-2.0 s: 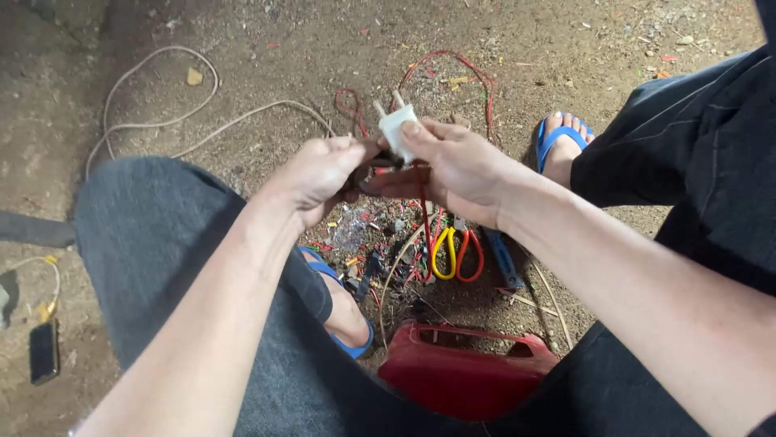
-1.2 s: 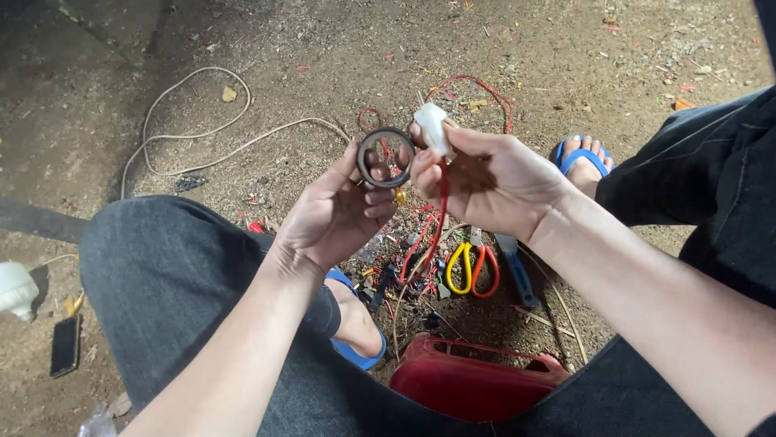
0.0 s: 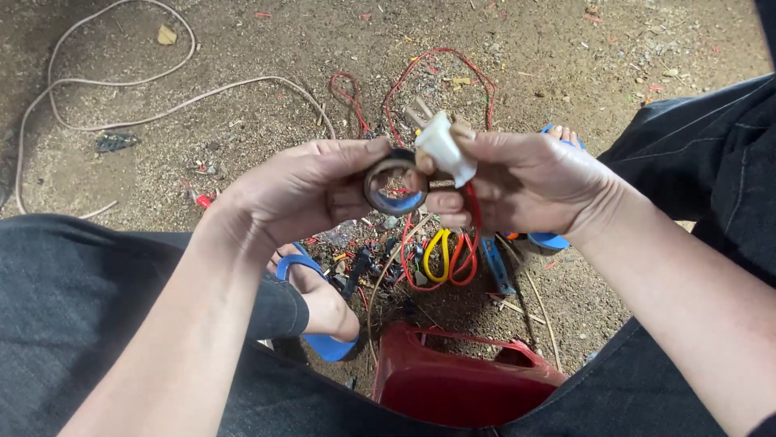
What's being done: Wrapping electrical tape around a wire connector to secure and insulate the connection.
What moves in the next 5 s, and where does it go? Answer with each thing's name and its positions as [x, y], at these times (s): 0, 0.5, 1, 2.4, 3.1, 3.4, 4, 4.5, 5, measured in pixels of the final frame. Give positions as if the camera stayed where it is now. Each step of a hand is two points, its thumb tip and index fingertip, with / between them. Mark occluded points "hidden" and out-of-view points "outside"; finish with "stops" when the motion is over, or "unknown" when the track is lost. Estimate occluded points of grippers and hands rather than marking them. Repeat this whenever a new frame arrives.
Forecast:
white plug with red cord: [445, 148] [431, 176] [421, 203] [421, 172] [427, 144] [437, 135] [462, 95] [455, 154] [389, 180]
black electrical tape roll: [395, 183] [404, 194] [395, 205] [392, 180] [389, 154] [395, 148] [406, 112] [353, 174] [369, 194]
left hand: [384, 151]/[392, 163] [381, 180]/[384, 174] [382, 202]/[387, 206] [374, 164]/[378, 168] [359, 144]/[365, 155] [353, 145]/[361, 155] [350, 133]/[356, 139] [304, 132]/[299, 127] [353, 169]/[356, 173]
right hand: [457, 136]/[425, 169] [438, 171]/[413, 188] [406, 199]/[405, 230] [424, 167]/[404, 191] [435, 135]/[404, 154] [445, 123]/[409, 156] [477, 90]/[447, 101] [463, 156]/[435, 169] [390, 180]/[368, 197]

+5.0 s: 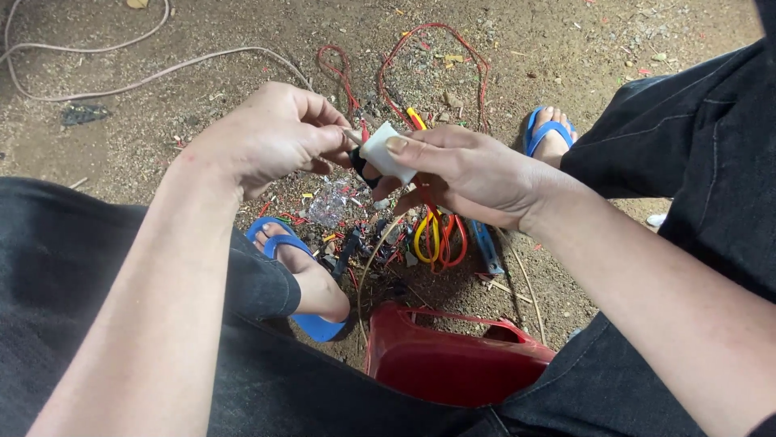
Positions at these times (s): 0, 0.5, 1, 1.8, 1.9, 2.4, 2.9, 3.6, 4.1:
white plug with red cord: [388, 152] [396, 150] [408, 145] [452, 105] [448, 105] [450, 107] [459, 110] [446, 105] [434, 111]
black electrical tape roll: [366, 168] [375, 182] [383, 186] [388, 152] [385, 156] [378, 156] [377, 158] [363, 167] [355, 159]
left hand: [348, 142]/[352, 146] [363, 147]/[363, 140] [366, 145]/[362, 134] [392, 148]/[388, 130] [392, 144]/[378, 124] [383, 145]/[400, 135] [383, 139]/[389, 138] [379, 131]/[384, 134] [372, 118]/[379, 116]
right hand: [390, 151]/[365, 170] [397, 148]/[367, 160] [410, 137]/[382, 153] [458, 97]/[437, 97] [455, 101]/[430, 97] [455, 102]/[430, 105] [461, 102]/[441, 100] [455, 97]/[432, 104] [440, 100]/[419, 112]

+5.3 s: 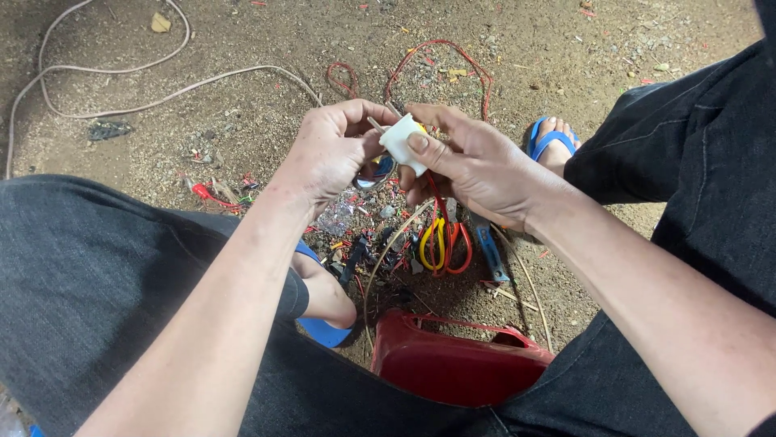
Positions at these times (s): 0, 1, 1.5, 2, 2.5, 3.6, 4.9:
white plug with red cord: [405, 143] [405, 146] [405, 145] [404, 147] [403, 144] [404, 141] [408, 127]
left hand: [397, 139]/[398, 126] [406, 145]/[406, 141] [410, 142]/[408, 139] [397, 140]/[400, 131] [399, 141]/[395, 139] [399, 141]/[397, 137] [399, 134]/[403, 126]
right hand: [405, 137]/[403, 116] [413, 138]/[409, 142] [414, 139]/[410, 136] [415, 147]/[413, 135] [416, 143]/[412, 140] [415, 138]/[418, 133] [422, 122]/[428, 118]

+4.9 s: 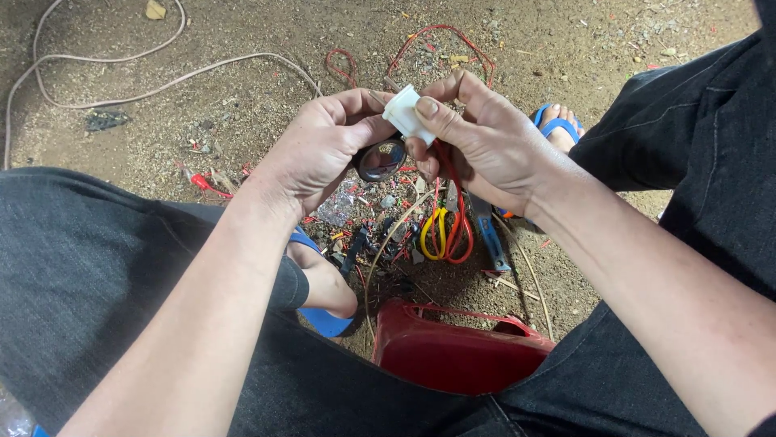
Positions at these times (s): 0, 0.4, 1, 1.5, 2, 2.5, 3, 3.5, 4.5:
white plug with red cord: [409, 114] [409, 114] [411, 115] [427, 117] [426, 112] [427, 118] [431, 125] [432, 131] [418, 111]
black electrical tape roll: [381, 159] [383, 160] [388, 162] [400, 160] [399, 151] [398, 155] [399, 165] [399, 169] [387, 157]
left hand: [399, 122]/[403, 113] [402, 124]/[405, 114] [401, 126]/[408, 112] [417, 129]/[417, 98] [412, 123]/[412, 85] [406, 126]/[404, 83] [420, 123]/[410, 89] [421, 131]/[415, 96] [414, 118]/[396, 71]
right hand: [422, 108]/[429, 104] [423, 109]/[432, 106] [422, 112]/[429, 106] [437, 106]/[441, 110] [436, 102]/[438, 110] [437, 108]/[439, 116] [444, 118]/[449, 121] [443, 124]/[446, 130] [426, 125]/[435, 102]

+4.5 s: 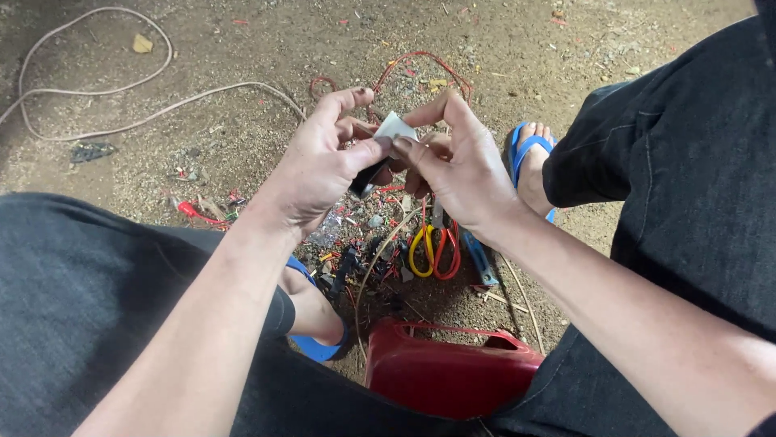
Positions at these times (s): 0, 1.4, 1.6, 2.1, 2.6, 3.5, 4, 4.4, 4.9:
white plug with red cord: [394, 134] [402, 130] [402, 134] [416, 131] [423, 140] [418, 137] [411, 142] [407, 152] [408, 155]
black electrical tape roll: [367, 177] [380, 172] [383, 172] [389, 155] [374, 168] [372, 174] [369, 161] stops
left hand: [391, 140]/[372, 97] [394, 144]/[384, 99] [394, 150]/[387, 104] [406, 158]/[372, 72] [408, 152]/[391, 179] [390, 152]/[369, 172] [382, 138]/[364, 161] [387, 155]/[368, 175] [389, 159]/[371, 182]
right hand: [402, 146]/[410, 125] [406, 133]/[405, 118] [406, 141]/[405, 126] [418, 130]/[420, 123] [428, 133]/[428, 136] [427, 135]/[419, 141] [418, 140]/[412, 147] [415, 148]/[410, 149] [412, 150]/[412, 152]

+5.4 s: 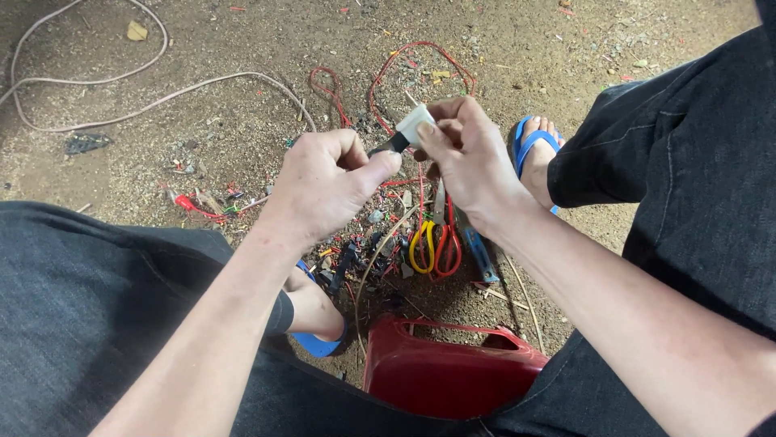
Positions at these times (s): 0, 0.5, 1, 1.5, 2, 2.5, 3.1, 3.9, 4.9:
white plug with red cord: [416, 126] [409, 125] [405, 128] [409, 134] [407, 139] [403, 141] [406, 137] [409, 150] [407, 145]
black electrical tape roll: [373, 158] [377, 182] [369, 184] [376, 189] [385, 196] [379, 197] [379, 192] [376, 197] [382, 199]
left hand: [391, 159]/[368, 182] [396, 141]/[386, 141] [380, 133]/[400, 145] [400, 159]/[395, 159] [397, 168]/[402, 178] [401, 153]/[398, 175] [399, 147]/[398, 166] [389, 154]/[390, 167] [397, 162]/[397, 174]
right hand: [420, 127]/[423, 116] [411, 128]/[413, 109] [400, 128]/[409, 120] [417, 130]/[423, 119] [412, 138]/[419, 123] [410, 140]/[410, 122] [405, 148]/[420, 104] [412, 133]/[412, 133] [405, 147]/[409, 143]

